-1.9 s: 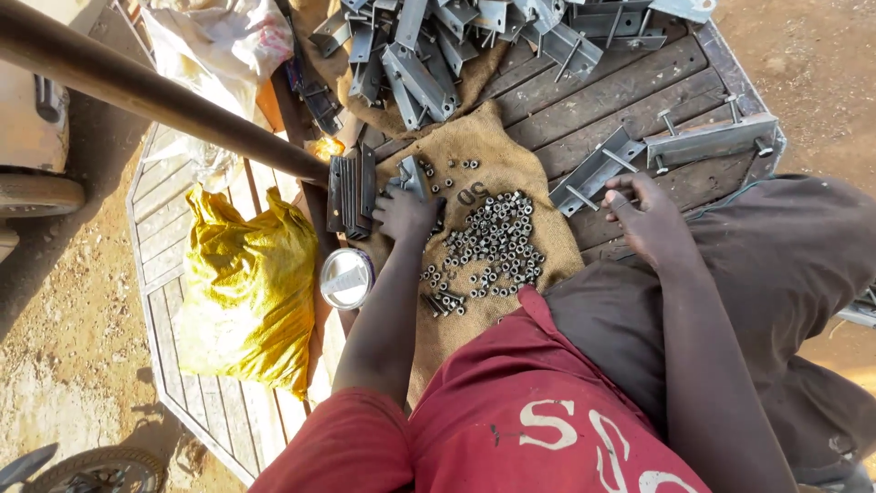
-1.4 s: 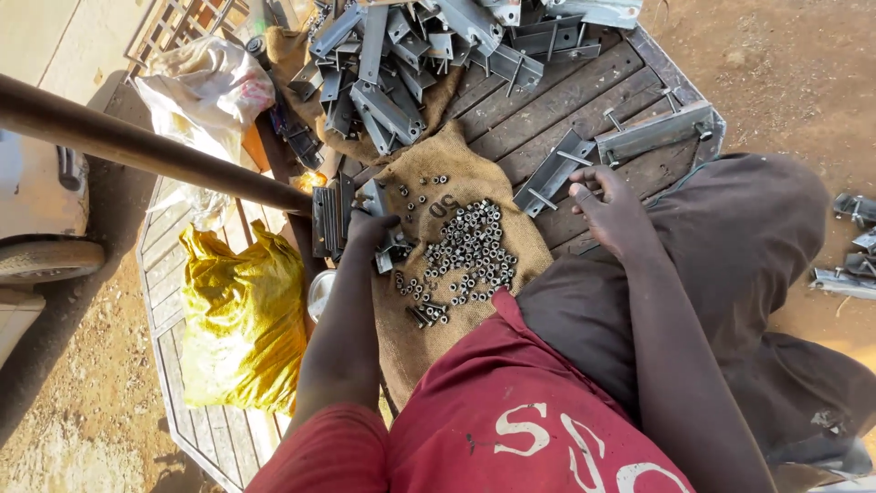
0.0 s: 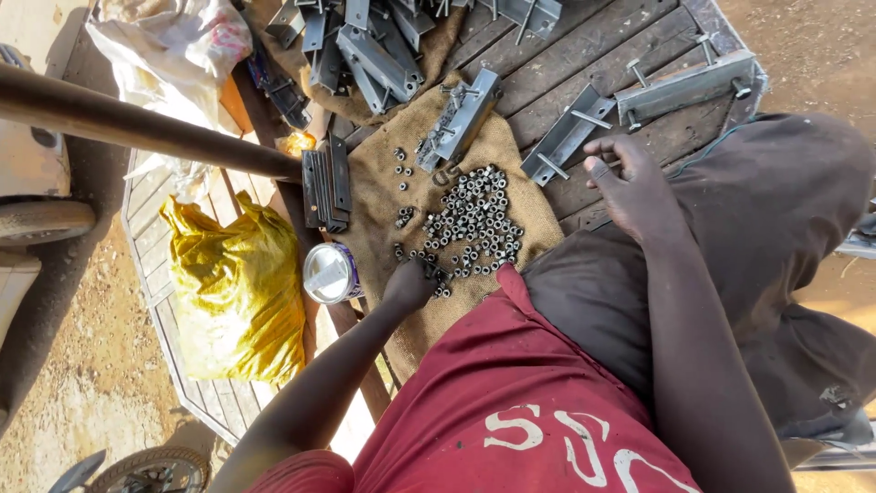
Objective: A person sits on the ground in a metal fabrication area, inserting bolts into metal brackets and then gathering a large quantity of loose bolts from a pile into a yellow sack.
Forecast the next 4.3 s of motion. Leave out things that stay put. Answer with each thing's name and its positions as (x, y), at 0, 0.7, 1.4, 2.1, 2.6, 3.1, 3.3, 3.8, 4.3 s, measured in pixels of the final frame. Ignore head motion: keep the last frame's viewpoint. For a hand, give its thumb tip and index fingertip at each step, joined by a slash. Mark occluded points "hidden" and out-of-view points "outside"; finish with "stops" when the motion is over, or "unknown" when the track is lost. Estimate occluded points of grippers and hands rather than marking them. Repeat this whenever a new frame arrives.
steel angle bracket with protruding bolts: (568, 134) (568, 134) (568, 134) (568, 134) (568, 134) (591, 121) (587, 122) (583, 125) (577, 125)
handful of dark bolts: (427, 274) (424, 250) (535, 188) (602, 164) (643, 146) (656, 146) (645, 153) (646, 151) (650, 143)
left hand: (435, 282)/(425, 281) (434, 264)/(438, 250) (525, 201)/(516, 198) (595, 157)/(586, 165) (634, 136)/(628, 140) (629, 118)/(620, 133) (627, 123)/(616, 139) (626, 116)/(620, 141) (621, 132)/(633, 126)
right hand: (590, 164)/(585, 152) (597, 158)/(592, 148) (587, 168)/(586, 149) (590, 179)/(602, 155) (628, 153)/(643, 140) (685, 127)/(661, 144) (669, 129)/(653, 142) (630, 138)/(640, 131) (624, 143)/(628, 135)

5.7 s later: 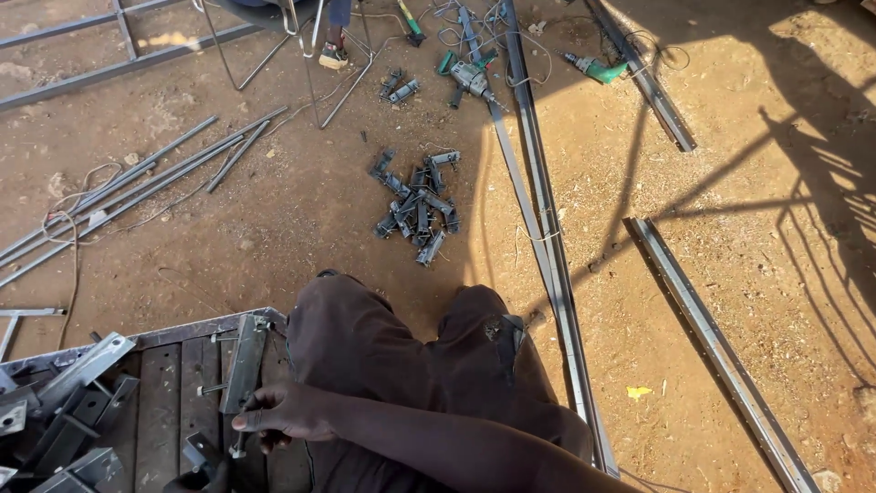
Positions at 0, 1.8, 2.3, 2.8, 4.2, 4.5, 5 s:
steel angle bracket with protruding bolts: hidden (419, 316) (424, 312) (428, 307) (443, 332) (426, 312) (421, 305)
right hand: (239, 423)/(246, 427) (470, 320)/(461, 315) unknown

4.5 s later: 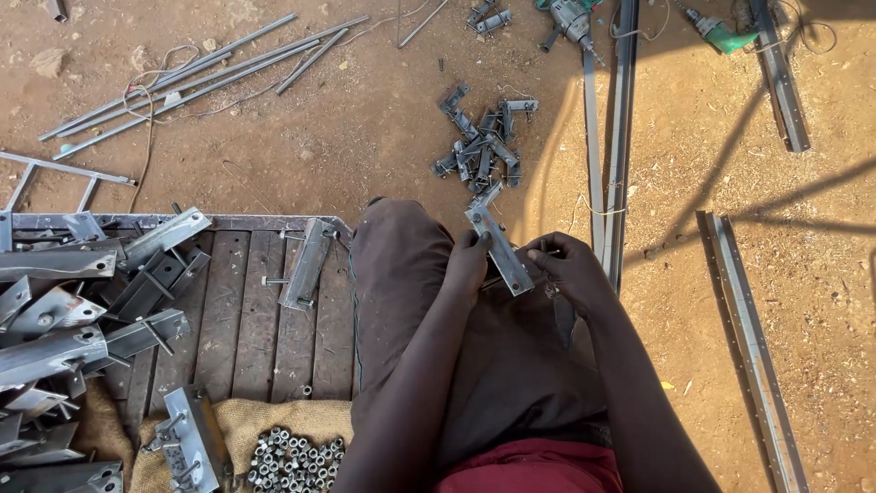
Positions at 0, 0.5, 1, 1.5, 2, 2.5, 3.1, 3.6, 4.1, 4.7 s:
steel angle bracket with protruding bolts: (498, 248) (493, 240) (493, 241) (488, 238) (308, 313) outside (214, 477) (202, 477) (208, 471) (239, 466)
left hand: (490, 231)/(475, 230) (479, 223)/(474, 220) (485, 224)/(469, 220) (484, 222)/(470, 216) (287, 312)/(299, 302) (189, 491)/(209, 483) (185, 482)/(196, 470) (166, 489)/(186, 472) (171, 481)/(194, 461) (173, 467)/(212, 448)
right hand: (530, 256)/(530, 248) (542, 258)/(539, 249) (515, 273)/(521, 274) (496, 289)/(516, 246) (379, 307)/(357, 266) (288, 430)/(276, 437) (294, 463)/(291, 476) (304, 460)/(304, 464) (290, 460)/(293, 458) (266, 420)/(256, 421)

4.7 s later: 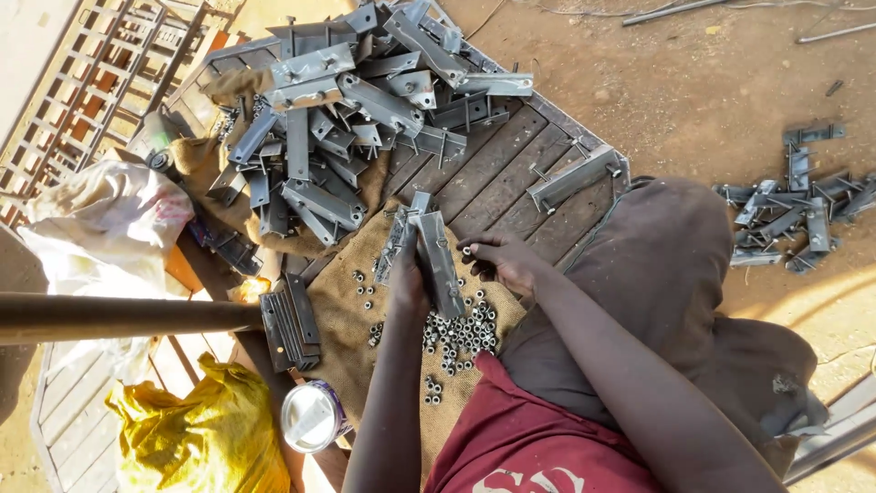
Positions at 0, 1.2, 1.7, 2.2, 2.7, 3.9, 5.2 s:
steel angle bracket with protruding bolts: (438, 264) (466, 272) (468, 274) (474, 268) (481, 280) (477, 263) (479, 270)
small hex nut: (467, 251) hidden hidden hidden hidden hidden (512, 226)
left hand: (406, 227)/(430, 236) (444, 232)/(468, 235) (449, 236)/(466, 232) (453, 234)/(464, 224) (464, 237)/(478, 231) (456, 227)/(484, 243) (459, 230)/(487, 250)
right hand: (472, 249)/(462, 244) (481, 232)/(492, 225) (491, 224)/(493, 232) (501, 235)/(487, 215) (508, 252)/(510, 222) (509, 230)/(512, 222) (513, 230)/(518, 223)

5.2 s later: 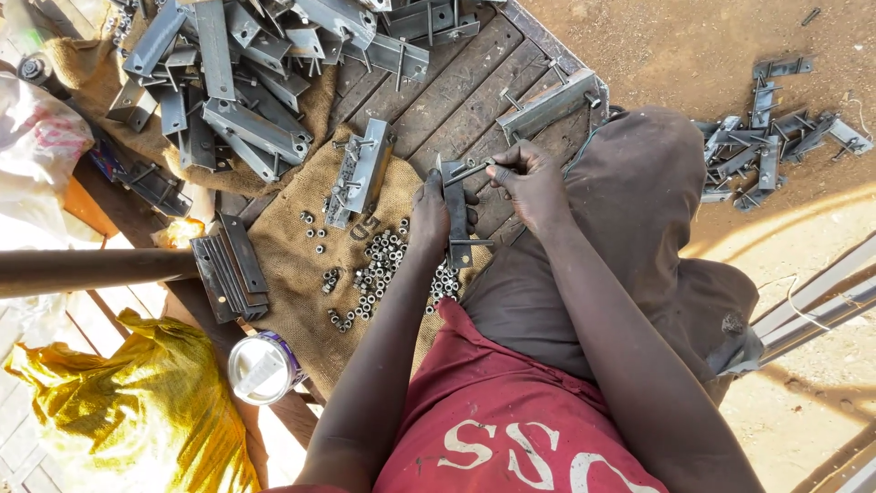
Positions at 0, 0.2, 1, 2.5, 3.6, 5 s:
steel angle bracket with protruding bolts: (454, 214) (454, 213) (443, 208) (415, 212) (427, 188) (445, 184)
long steel bolt: (467, 173) (466, 173) (462, 179) (427, 191) hidden hidden
left hand: (431, 167)/(463, 190) (431, 170)/(456, 189) (426, 169)/(448, 183) (408, 170)/(417, 187) (428, 177)/(418, 175) (458, 165)/(446, 181)
right hand: (490, 168)/(496, 160) (485, 171)/(496, 164) (482, 168)/(485, 177) (467, 212)/(470, 191) (470, 189)/(476, 177) (464, 225)/(473, 212)

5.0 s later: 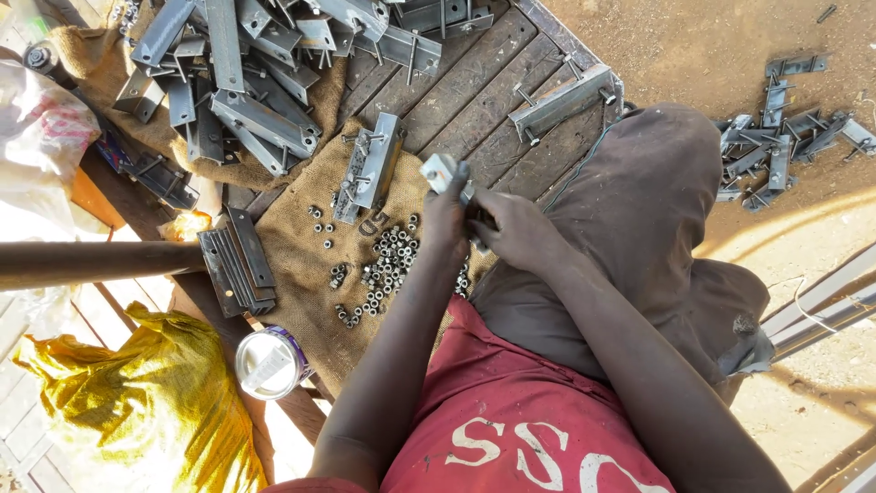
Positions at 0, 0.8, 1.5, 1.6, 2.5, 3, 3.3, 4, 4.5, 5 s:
steel angle bracket with protruding bolts: (449, 186) (444, 193) (432, 187) (432, 186) (434, 180) (434, 181) (434, 182) (433, 180) (434, 176) (437, 183)
long steel bolt: hidden (451, 173) (447, 159) (449, 159) (449, 150) (451, 150) (452, 149) (449, 149) (450, 146) (454, 153)
small hex nut: hidden hidden (502, 180) (501, 185) (495, 197) (495, 199) (495, 200) (494, 190) (493, 187) (491, 196)
left hand: (462, 167)/(449, 182) (431, 162)/(440, 180) (429, 150)/(436, 170) (430, 149)/(436, 168) (434, 139)/(439, 160) (431, 143)/(442, 159) (430, 145)/(442, 160) (426, 143)/(440, 154) (428, 143)/(441, 150) (434, 149)/(445, 158)
right hand: (469, 228)/(478, 215) (479, 221)/(479, 227) (504, 188)/(500, 175) (503, 190)/(497, 178) (497, 198)/(490, 190) (501, 191)/(497, 208) (497, 189)/(495, 214) (494, 198)/(488, 188) (502, 188)/(502, 162) (499, 212)/(496, 207)

